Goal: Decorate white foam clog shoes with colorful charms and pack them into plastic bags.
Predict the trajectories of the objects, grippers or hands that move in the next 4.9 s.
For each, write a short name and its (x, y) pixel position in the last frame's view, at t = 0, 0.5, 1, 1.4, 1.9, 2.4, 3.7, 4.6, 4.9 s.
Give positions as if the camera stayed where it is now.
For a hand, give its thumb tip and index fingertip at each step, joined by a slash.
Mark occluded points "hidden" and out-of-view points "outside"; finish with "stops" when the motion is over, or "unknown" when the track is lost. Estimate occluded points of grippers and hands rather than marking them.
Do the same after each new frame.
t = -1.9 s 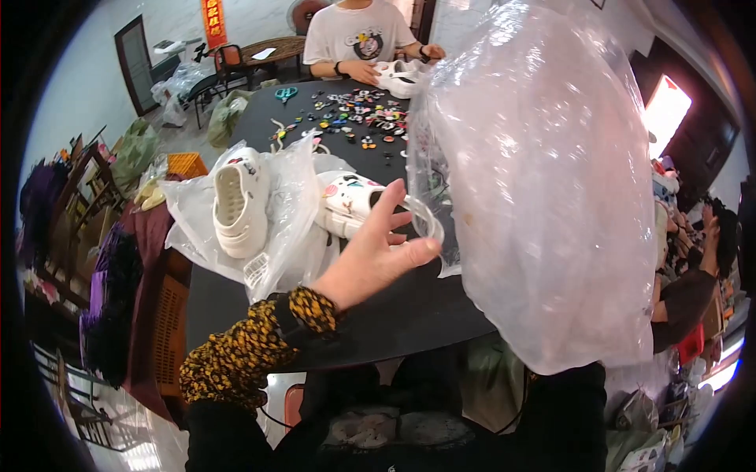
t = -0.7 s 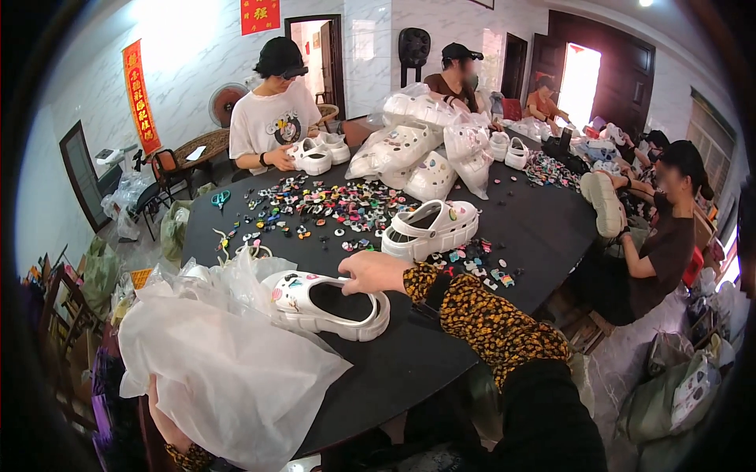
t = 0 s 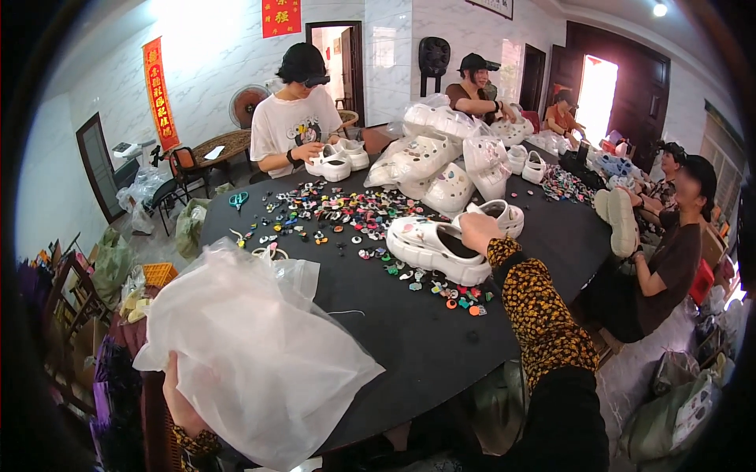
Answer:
translucent plastic bag: (254, 352) (340, 330) (356, 308) (450, 272) (429, 272) (422, 277) (421, 277) (425, 271) (429, 270)
white foam clog with game controller charm: (437, 249) (424, 258) stops
left hand: (171, 349)/(195, 337) (255, 297)/(282, 290) (297, 262)/(321, 262) (323, 301)/(343, 279) (368, 409)/outside (355, 428)/outside (334, 445)/outside (428, 379)/(428, 402) (382, 353)/(388, 353)
right hand: (466, 232)/(468, 231) (411, 299)/(402, 244) (425, 339)/(411, 291) (469, 290)/(468, 274) (470, 301)/(464, 294) (468, 304)/(462, 295) (468, 306)/(460, 296) (470, 296)/(465, 287) (480, 283)/(469, 280)

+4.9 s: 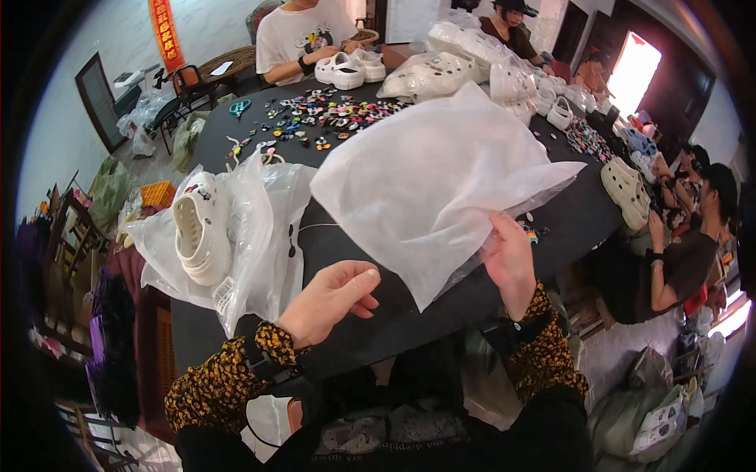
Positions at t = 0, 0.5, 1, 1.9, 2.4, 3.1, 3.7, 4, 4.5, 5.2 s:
translucent plastic bag: (439, 189) (478, 147) (344, 232) (369, 217) (408, 47) (177, 175) (206, 245) (220, 234) (188, 138) (222, 237)
white foam clog with dark charms: (202, 228) (202, 228) (202, 228) (199, 231) (196, 222) (102, 257) (90, 210) (102, 192) (77, 213) (127, 194)
left hand: (374, 275)/(382, 276) (225, 237)/(231, 230) (193, 238)/(207, 234) (205, 272)/(195, 251) (200, 259)/(193, 257) (117, 305)/(117, 303) (101, 264)/(101, 260) (108, 242)/(108, 239) (84, 266)/(84, 257) (140, 251)/(133, 245)
right hand: (494, 213)/(482, 207) (514, 169)/(506, 155) (421, 232)/(391, 234) (453, 199)/(445, 195) (490, 17)/(488, 8) (166, 148)/(174, 134) (199, 257)/(177, 220) (245, 203)/(251, 191) (179, 122)/(197, 125) (197, 301)/(192, 284)

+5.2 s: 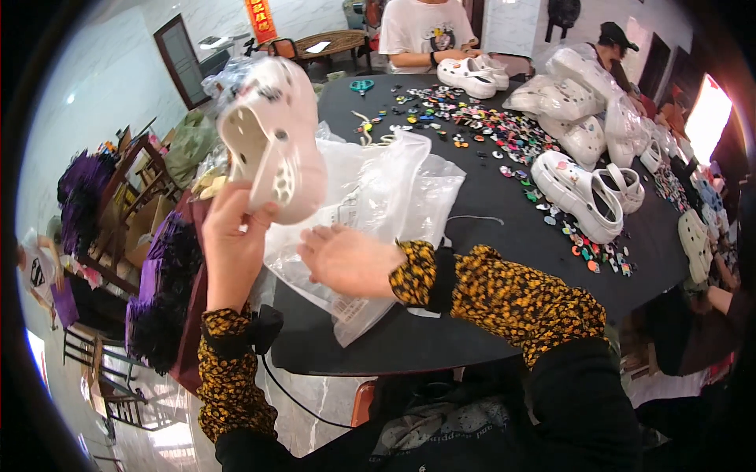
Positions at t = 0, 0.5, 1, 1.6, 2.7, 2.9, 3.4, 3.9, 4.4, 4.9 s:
translucent plastic bag: (360, 212) (414, 215) (414, 215) (414, 215) (414, 215) (414, 215) hidden hidden hidden hidden
white foam clog with dark charms: (274, 139) (343, 194) (402, 196) (402, 196) (323, 161) (321, 174) (319, 170) (336, 187) (379, 181) (379, 181)
left hand: (270, 208)/(262, 199) (305, 227)/(303, 204) (469, 251)/(473, 228) (391, 150)/(391, 129) (278, 154)/(281, 156) (280, 170)/(275, 164) (279, 169)/(275, 162) (298, 202)/(297, 186) (408, 210)/(415, 188) (492, 237)/(484, 216)
right hand: (319, 275)/(315, 255) (511, 239)/(507, 225) (628, 305)/(613, 285) (395, 247)/(369, 240) (573, 207)/(574, 200) (581, 252)/(582, 238) (617, 244)/(617, 229) (633, 192)/(631, 183) (592, 186)/(598, 169) (614, 178)/(616, 186)

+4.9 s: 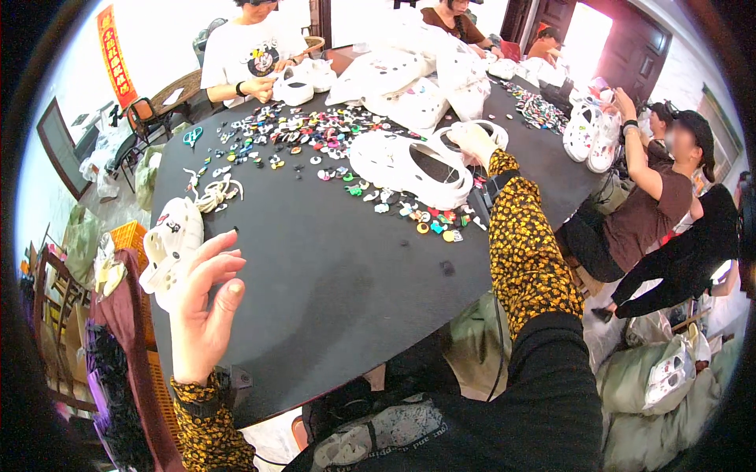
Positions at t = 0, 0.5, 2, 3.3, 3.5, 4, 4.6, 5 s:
white foam clog with game controller charm: (410, 169) (410, 169) (375, 165) (327, 267) (327, 267) (323, 269) (311, 270) (298, 272)
white foam clog with taco charm: (468, 142) (447, 111) (348, 243) (250, 272) (256, 276) (263, 261) (266, 231) (255, 226)
left hand: (240, 281)/(238, 259) (215, 293)/(218, 275) (316, 325)/(313, 310) (216, 278)/(209, 261) (235, 276)/(222, 257) (294, 265)/(261, 274) (265, 256)/(252, 256) (256, 252)/(241, 253)
right hand: (447, 133)/(453, 140) (461, 107)/(456, 103) (386, 162)/(398, 162) (359, 244)/(326, 218) (376, 227)/(356, 204) (365, 285)/(351, 264) (339, 318)/(326, 290) (317, 320)/(307, 298)

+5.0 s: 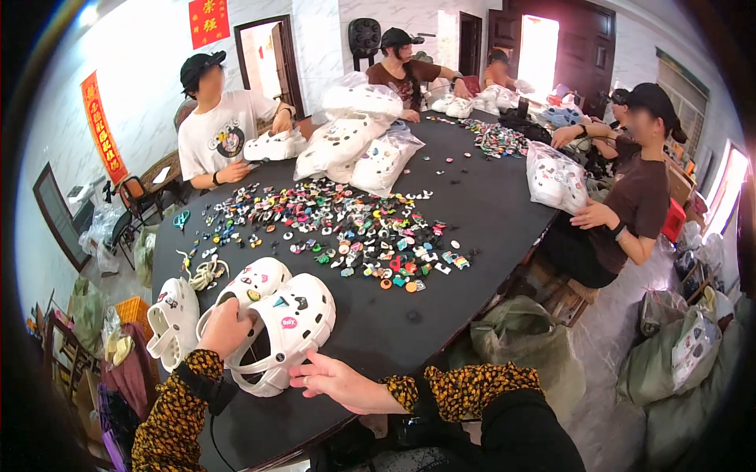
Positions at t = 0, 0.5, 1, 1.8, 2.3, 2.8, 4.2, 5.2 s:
white foam clog with game controller charm: (283, 333) (277, 344) (278, 365) (276, 358) (272, 359) (268, 364) stops
white foam clog with taco charm: (246, 295) (266, 285) (272, 302) stops
blue sailboat charm: (280, 302) (280, 302) (280, 302) (280, 302) (280, 302) (280, 302) (247, 359) (268, 347)
left hand: (249, 317)/(236, 318) (242, 315)/(235, 314) (243, 334)/(243, 315) (268, 346)/(265, 352) (267, 348)/(265, 359) (266, 359)/(276, 356) stops
right hand: (304, 373)/(297, 355) (321, 390)/(299, 375) (330, 362)/(311, 360) (329, 334)/(318, 329) (333, 343)/(319, 334) (329, 349)/(314, 339) (293, 370)/(277, 351) (309, 351)/(304, 343)

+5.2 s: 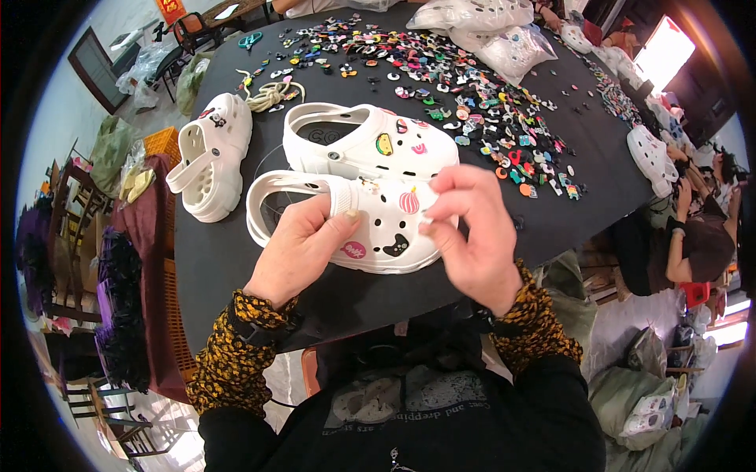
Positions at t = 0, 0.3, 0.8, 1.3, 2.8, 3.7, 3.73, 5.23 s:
white foam clog with game controller charm: (354, 222) (355, 223) (352, 224) hidden (356, 221) (353, 226) (353, 226) (350, 241)
blue sailboat charm: (403, 207) (415, 204) (395, 192) (405, 204) (446, 192) (380, 175) (381, 176) (448, 139)
pink striped charm: (410, 203) (410, 203) hidden hidden (434, 200) (373, 188) (373, 189) hidden
right hand: (424, 226)/(433, 214) (417, 214)/(414, 197) (399, 204)/(397, 185) (415, 214)/(407, 198) (441, 203)/(436, 188) (377, 193)/(362, 184) (376, 193)/(362, 182) (433, 147)/(430, 137)

